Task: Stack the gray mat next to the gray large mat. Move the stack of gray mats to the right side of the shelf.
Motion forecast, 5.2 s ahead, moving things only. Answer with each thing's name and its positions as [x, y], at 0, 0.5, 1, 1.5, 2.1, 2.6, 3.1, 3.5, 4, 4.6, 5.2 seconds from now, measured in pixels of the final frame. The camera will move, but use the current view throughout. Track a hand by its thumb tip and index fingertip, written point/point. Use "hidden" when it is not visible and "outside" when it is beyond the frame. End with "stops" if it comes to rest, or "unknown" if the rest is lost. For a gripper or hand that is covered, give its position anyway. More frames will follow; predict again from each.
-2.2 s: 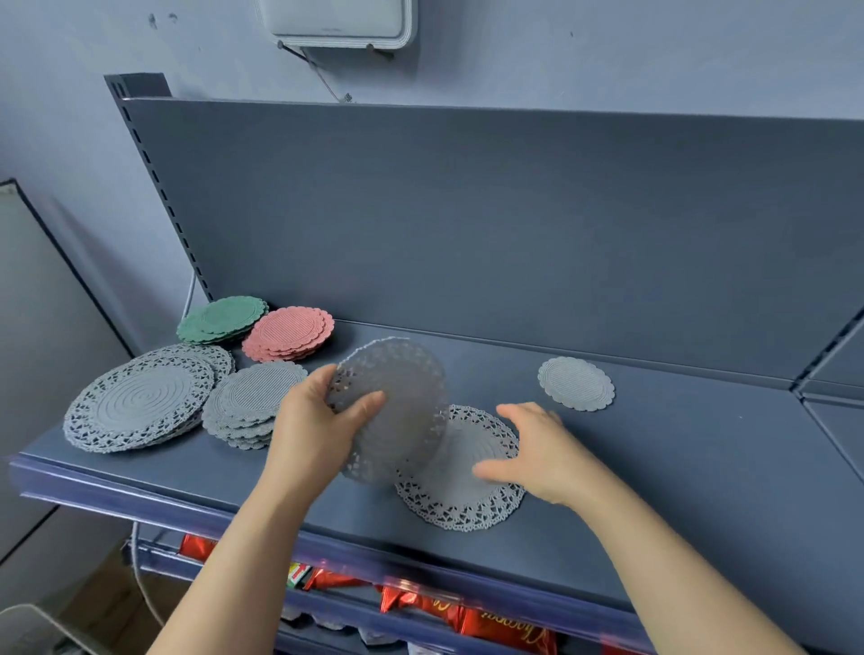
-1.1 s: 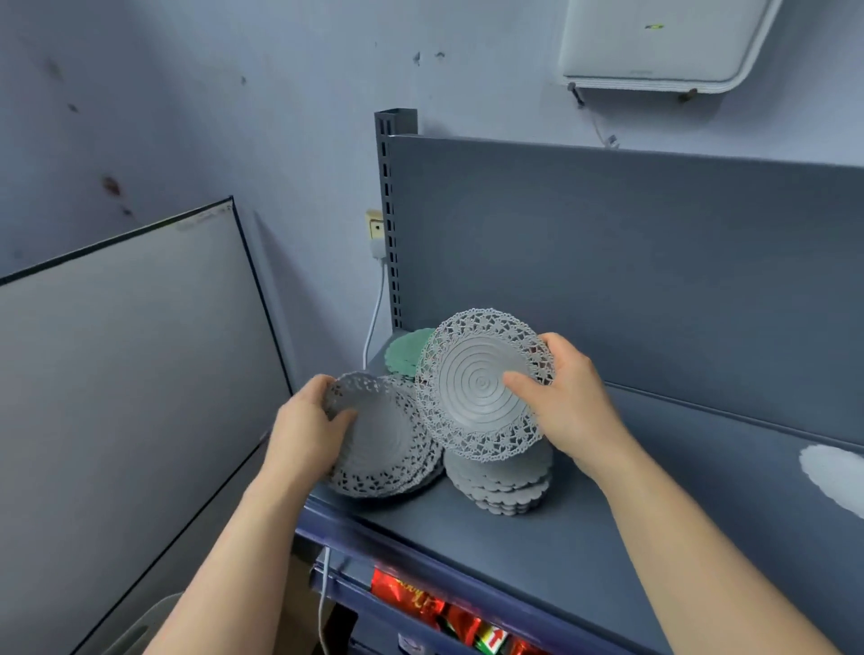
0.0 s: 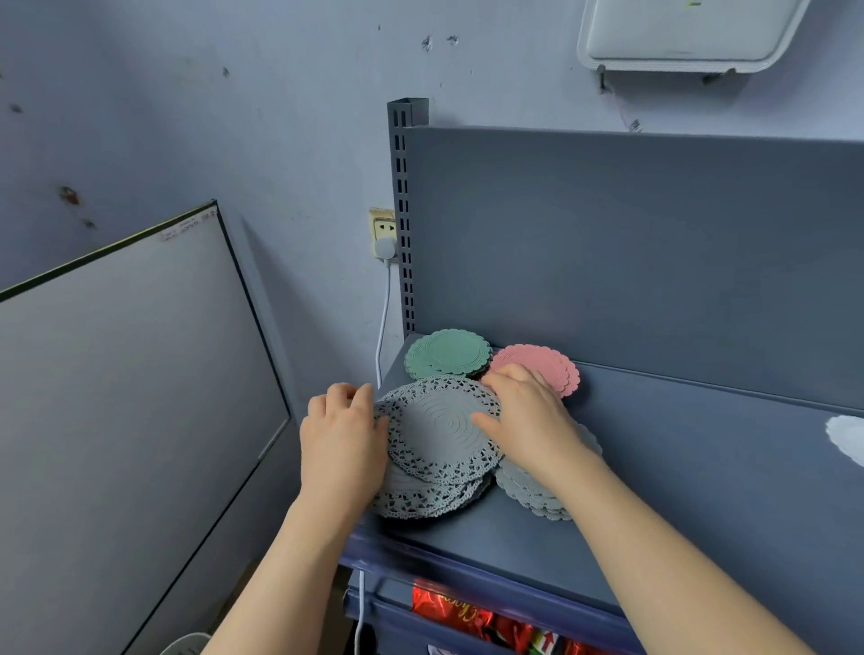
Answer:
small gray scalloped mat: [851, 439] [851, 439] [844, 452] [715, 412] [552, 452] hidden hidden hidden hidden hidden hidden
stack of small gray mats: [547, 477] [547, 477] [547, 477] [547, 477] [547, 477] [547, 477] [547, 477] [558, 467] [559, 483] [756, 532] outside
left hand: [382, 408]/[368, 382] [715, 442]/[693, 414] [793, 451]/[755, 429] [633, 430]/[604, 411] [433, 431]/[409, 414] [379, 431]/[343, 428] [403, 416]/[381, 389] [507, 466]/[493, 436] [506, 481]/[498, 433] [677, 468]/[646, 431] outside
right hand: [471, 408]/[481, 376] [789, 430]/[782, 412] outside [767, 405]/[749, 372] [571, 425]/[562, 387] [463, 418]/[484, 389] [509, 405]/[514, 382] [558, 463]/[574, 450] [549, 484]/[574, 458] [739, 520]/[754, 476] outside

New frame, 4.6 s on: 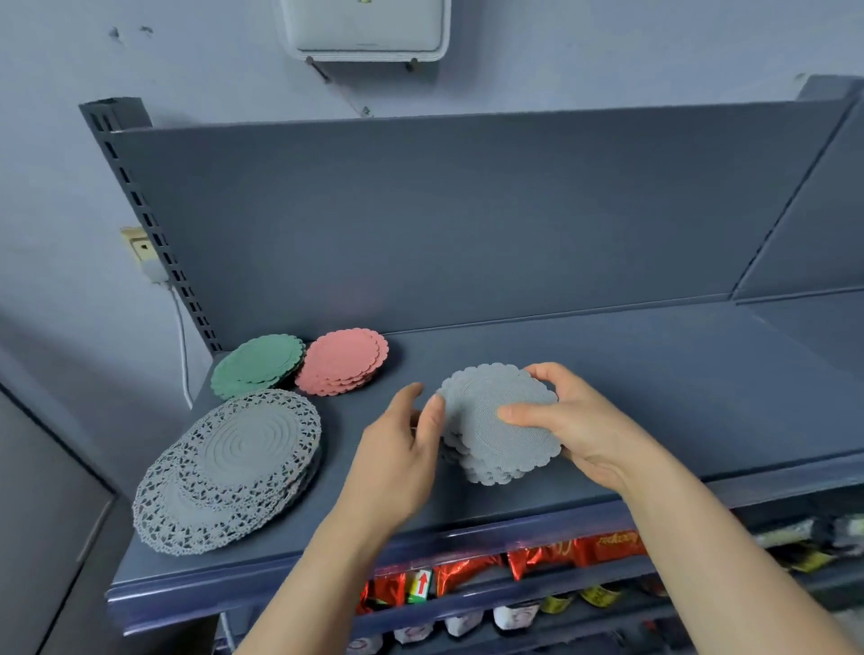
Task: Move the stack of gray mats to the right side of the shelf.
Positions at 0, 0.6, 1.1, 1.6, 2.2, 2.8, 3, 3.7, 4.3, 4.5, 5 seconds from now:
stack of small gray mats: [498, 423] outside outside outside outside outside outside outside outside outside outside
left hand: [441, 396]/[426, 375] outside outside outside outside outside outside outside outside outside outside
right hand: [497, 418]/[507, 381] outside outside outside outside outside outside outside outside outside outside

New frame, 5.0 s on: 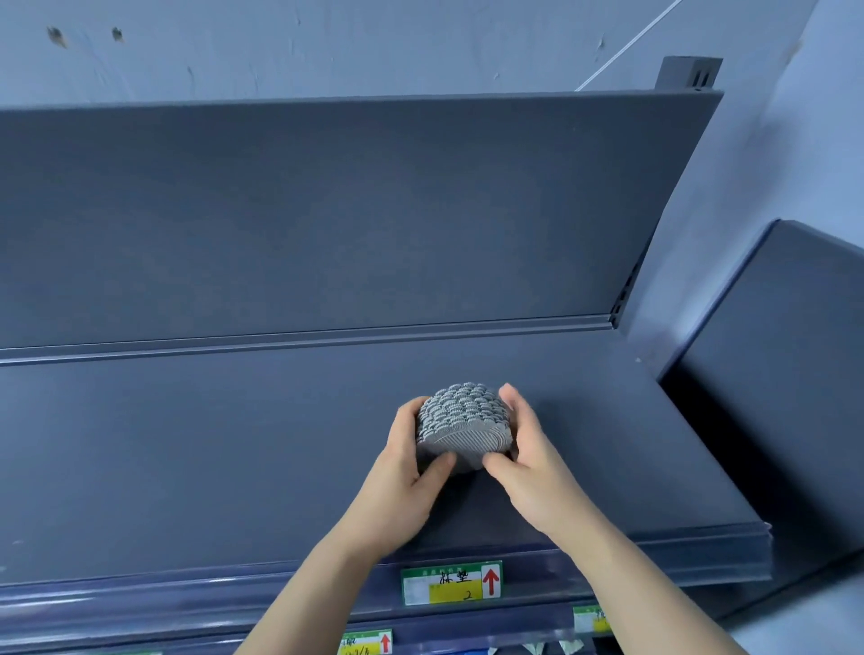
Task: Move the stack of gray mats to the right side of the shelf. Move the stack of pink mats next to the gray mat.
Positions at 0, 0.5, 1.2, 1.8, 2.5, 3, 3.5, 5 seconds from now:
stack of small gray mats: [464, 425] [468, 424] [465, 417] [438, 351] [433, 348] stops
left hand: [449, 449]/[443, 397] [451, 440]/[444, 403] [446, 428]/[445, 396] [426, 342]/[419, 355] [413, 348]/[406, 358] [381, 356]/[371, 345] outside outside
right hand: [484, 453]/[494, 382] [491, 448]/[490, 390] [484, 434]/[488, 385] [462, 348]/[462, 349] [453, 355]/[442, 339] [425, 355]/[433, 348] [1, 494]/[3, 463] outside

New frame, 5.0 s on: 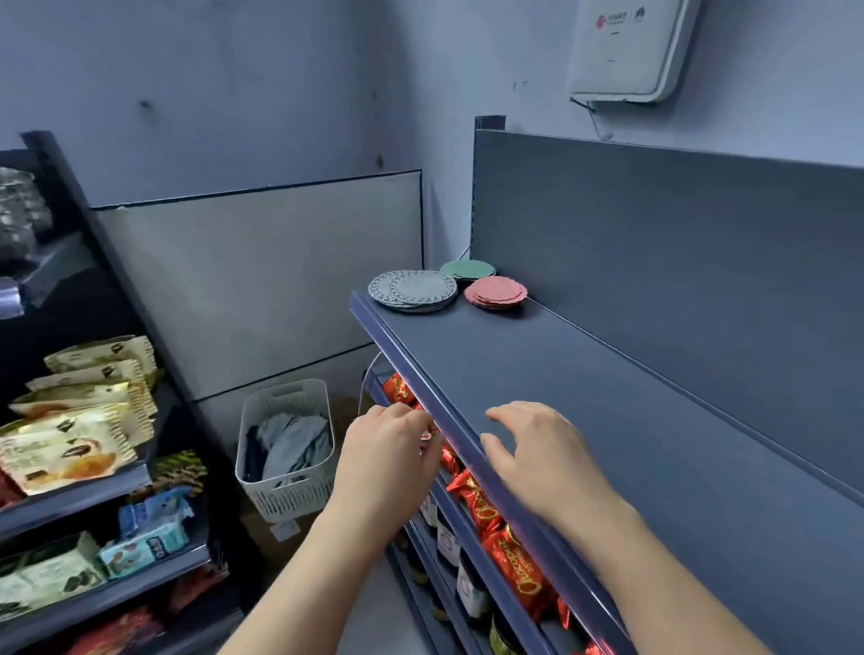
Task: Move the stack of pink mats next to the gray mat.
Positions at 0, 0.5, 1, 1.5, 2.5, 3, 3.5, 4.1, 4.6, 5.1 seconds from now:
stack of pink mats: [495, 292] [495, 292] [497, 291] [497, 299] [558, 402] hidden hidden hidden hidden hidden
left hand: [437, 438]/[427, 439] [434, 299]/[435, 295] [482, 282]/[473, 287] [479, 283]/[479, 278] [540, 379]/[561, 377] unknown
right hand: [484, 425]/[484, 405] [477, 309]/[490, 302] [504, 287]/[519, 295] [489, 294]/[504, 300] [535, 383]/[597, 394] unknown

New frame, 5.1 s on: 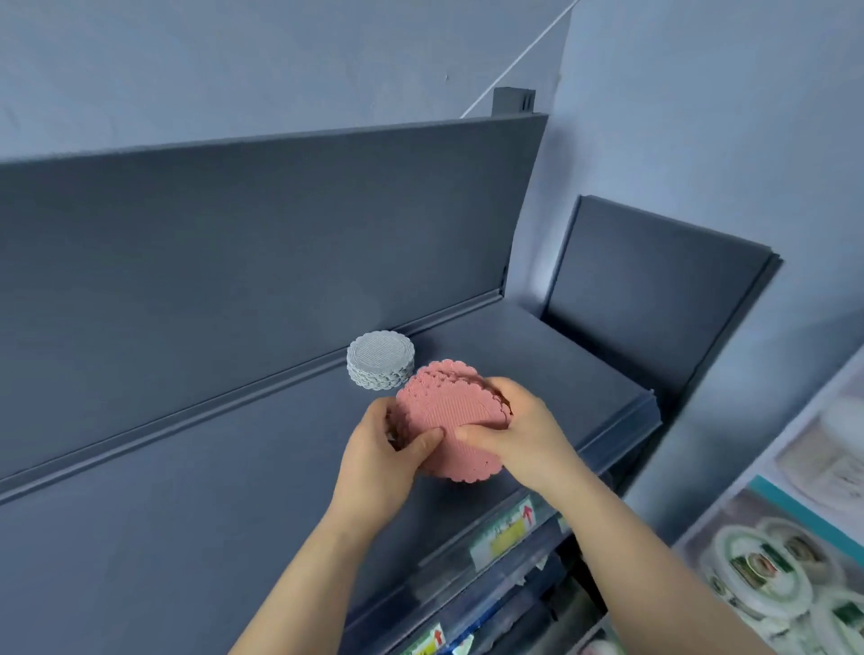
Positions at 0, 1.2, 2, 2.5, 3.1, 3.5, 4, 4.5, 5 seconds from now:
stack of pink mats: [451, 420] [455, 397] [452, 401] [447, 406] [445, 409] [443, 413] [438, 411] [436, 405] [413, 403]
left hand: [439, 429]/[416, 409] [440, 416]/[417, 375] [442, 425]/[423, 385] [437, 429]/[413, 386] [442, 433]/[410, 395] [430, 434]/[409, 397] [426, 427]/[414, 400] [422, 413]/[407, 393] [396, 397]/[387, 420]
right hand: [455, 427]/[466, 384] [471, 410]/[445, 379] [470, 416]/[449, 376] [468, 421]/[445, 373] [470, 425]/[448, 366] [464, 418]/[442, 381] [458, 415]/[438, 384] [450, 402]/[436, 370] [422, 386]/[418, 375]

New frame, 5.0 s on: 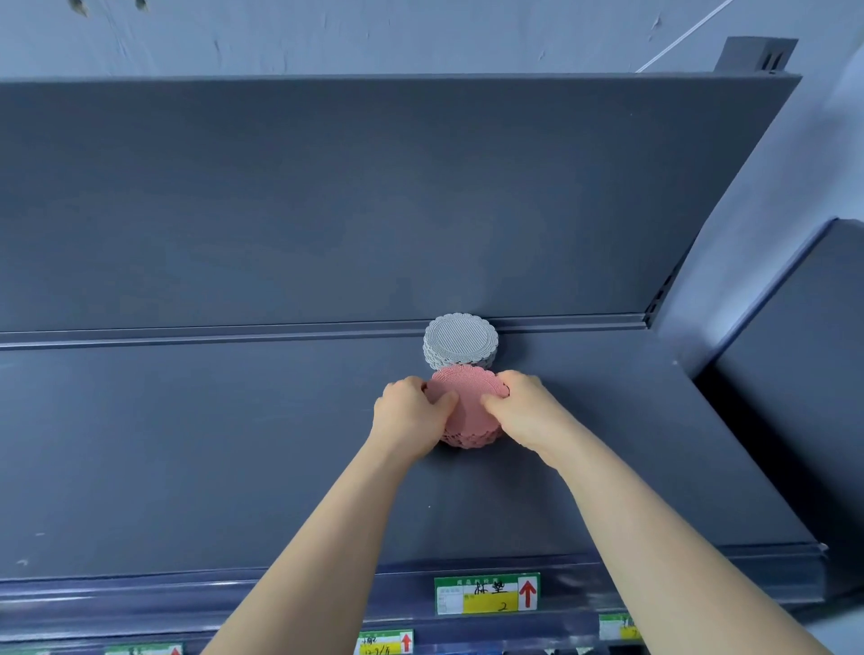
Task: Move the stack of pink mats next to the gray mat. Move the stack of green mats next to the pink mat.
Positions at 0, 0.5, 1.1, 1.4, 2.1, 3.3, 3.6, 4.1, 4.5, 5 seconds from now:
left hand: [449, 391]/[427, 410] [480, 443]/[449, 404] [417, 407]/[395, 378] [196, 464]/[198, 474] outside outside outside outside outside outside
right hand: [484, 392]/[492, 378] [473, 439]/[484, 405] [454, 404]/[460, 366] [243, 440]/[242, 406] outside outside outside outside outside outside

